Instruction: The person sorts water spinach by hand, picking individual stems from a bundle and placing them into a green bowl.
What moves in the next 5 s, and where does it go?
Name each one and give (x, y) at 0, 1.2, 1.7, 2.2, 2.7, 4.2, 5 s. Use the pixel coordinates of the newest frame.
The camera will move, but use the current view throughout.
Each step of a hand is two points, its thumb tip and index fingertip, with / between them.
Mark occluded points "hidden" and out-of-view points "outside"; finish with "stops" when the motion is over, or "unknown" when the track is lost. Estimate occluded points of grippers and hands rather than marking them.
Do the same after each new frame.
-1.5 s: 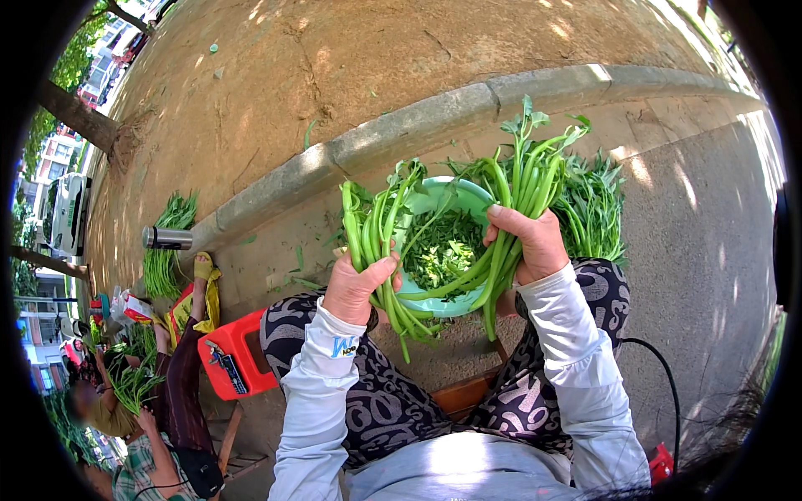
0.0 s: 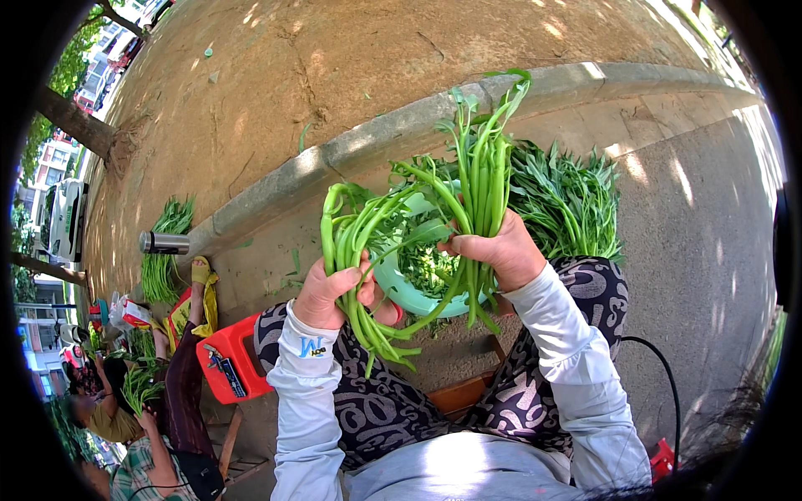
large bunch of water spinach: (482, 200) (510, 197) (496, 196) (481, 196) (472, 193) (501, 185) (499, 187)
right hand: (455, 240)/(454, 205) (487, 214)/(485, 205) (473, 229)/(466, 192) (456, 246)/(454, 205) (450, 246)/(451, 210) (469, 223)/(471, 177) (468, 224)/(469, 176)

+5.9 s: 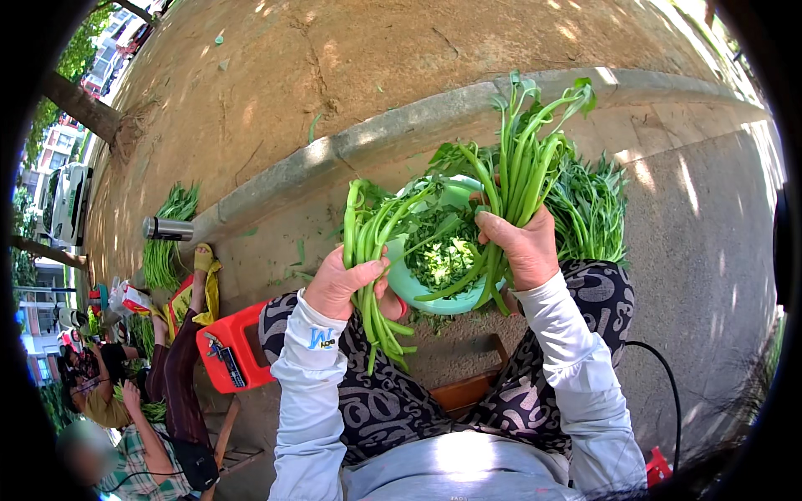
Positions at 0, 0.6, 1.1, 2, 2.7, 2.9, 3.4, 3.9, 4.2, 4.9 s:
large bunch of water spinach: (518, 194) (480, 185) (497, 193) (512, 193) (501, 194) (500, 190) (454, 205) (454, 210) (462, 212) (507, 196)
small bunch of water spinach: (365, 243) (366, 244) (368, 248) (369, 236) (371, 234) (366, 232) (391, 236) (388, 238) (390, 241) (312, 238)
left hand: (381, 263)/(385, 256) (385, 264)/(386, 254) (385, 271)/(387, 250) (384, 252)/(385, 233) (396, 255)/(386, 233) (391, 251)/(381, 230) (420, 253)/(413, 236) (414, 248)/(413, 238) (416, 249)/(415, 240) (340, 243)/(336, 229)
right hand: (484, 218)/(491, 184) (462, 237)/(462, 210) (472, 234)/(470, 198) (488, 216)/(486, 201) (475, 223)/(480, 194) (473, 222)/(477, 197) (428, 256)/(435, 213) (421, 271)/(439, 219) (433, 264)/(451, 222) (499, 222)/(495, 205)

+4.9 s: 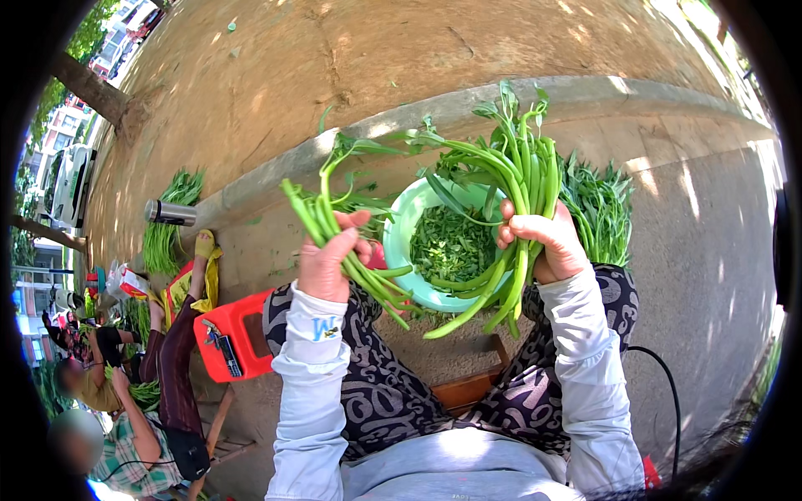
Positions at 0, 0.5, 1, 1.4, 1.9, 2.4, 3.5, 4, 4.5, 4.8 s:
large bunch of water spinach: (526, 194) (507, 202) (514, 200) (518, 200) (519, 200) (506, 204) (509, 206) (508, 206) (504, 213) (539, 192)
small bunch of water spinach: (326, 225) (369, 216) (391, 214) (388, 217) (363, 219) (404, 216) (406, 221) (403, 224) (385, 224) (377, 220)
left hand: (354, 232)/(350, 217) (410, 243)/(400, 222) (429, 252)/(417, 230) (423, 248)/(410, 226) (401, 238)/(392, 223) (439, 256)/(430, 233) (442, 255)/(434, 230) (434, 249)/(428, 230) (415, 235)/(405, 221) (389, 223)/(399, 218)
right hand: (517, 219)/(513, 202) (501, 243)/(493, 219) (513, 237)/(503, 211) (513, 236)/(503, 210) (507, 236)/(503, 218) (500, 243)/(493, 226) (504, 239)/(496, 226) (500, 245)/(492, 228) (494, 263)/(488, 245) (506, 231)/(507, 210)

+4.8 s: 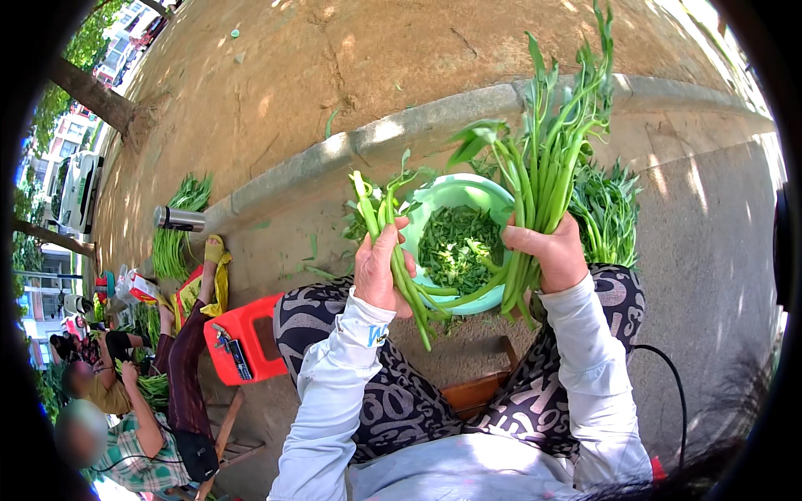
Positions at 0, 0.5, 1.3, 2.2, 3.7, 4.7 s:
large bunch of water spinach: (541, 194) (482, 211) (545, 197) (479, 229) (475, 227) (499, 222)
small bunch of water spinach: (382, 225) (411, 227) (343, 228) (416, 230) (428, 231) hidden
left hand: (394, 228)/(404, 223) (435, 247)/(437, 229) (358, 227)/(372, 209) (441, 240)/(452, 229) (437, 248)/(458, 222) (437, 238)/(441, 217)
right hand: (510, 234)/(511, 213) (456, 263)/(458, 230) (530, 217)/(526, 208) (459, 262)/(454, 240) (457, 275)/(454, 233) (509, 249)/(493, 230)

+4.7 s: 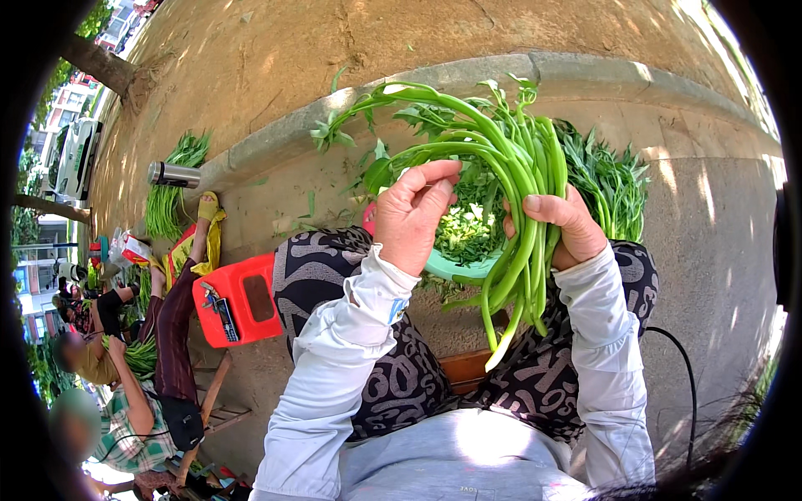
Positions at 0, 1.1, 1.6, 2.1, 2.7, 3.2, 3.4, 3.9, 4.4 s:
large bunch of water spinach: (520, 173) (545, 159) (556, 158) (566, 157) (565, 156) (561, 158) (562, 157) (555, 159) (554, 162)
left hand: (450, 187)/(454, 166) (463, 218)/(478, 206) (454, 211)/(465, 193) (448, 207)/(454, 189) (450, 192)/(458, 171) (482, 214)/(490, 192) (477, 209)/(481, 179) (488, 206)/(491, 185) (481, 201)/(488, 182)
right hand: (531, 202)/(511, 183) (562, 182)/(533, 172) (576, 180)/(544, 160) (584, 178)/(554, 162) (583, 181)/(551, 158) (580, 181)/(549, 163) (579, 180)/(549, 164) (573, 185)/(543, 172) (570, 189)/(541, 175)

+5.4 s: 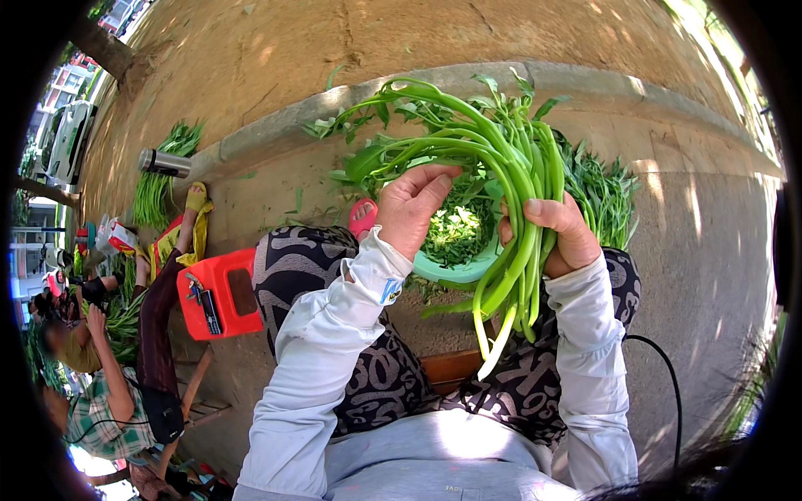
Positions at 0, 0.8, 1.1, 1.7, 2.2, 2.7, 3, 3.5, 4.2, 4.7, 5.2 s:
large bunch of water spinach: (518, 175) (516, 178) (519, 177) (541, 171) (537, 172) (531, 171) (531, 172) (521, 172) stops
left hand: (447, 175)/(451, 166) (456, 164)/(459, 158) (463, 179)/(470, 168) (449, 215)/(464, 207) (444, 204)/(465, 186) (476, 216)/(489, 204) (460, 204)/(472, 200) (459, 191)/(474, 168) (447, 186)/(457, 184) (458, 169)/(470, 161) (464, 173)/(474, 169)
right hand: (534, 205)/(509, 185) (527, 208)/(504, 189) (534, 206)/(509, 187) (557, 195)/(532, 179) (554, 199)/(525, 183) (551, 201)/(523, 185) (551, 200)/(524, 182) (539, 206)/(511, 188) (534, 211)/(508, 187) stops

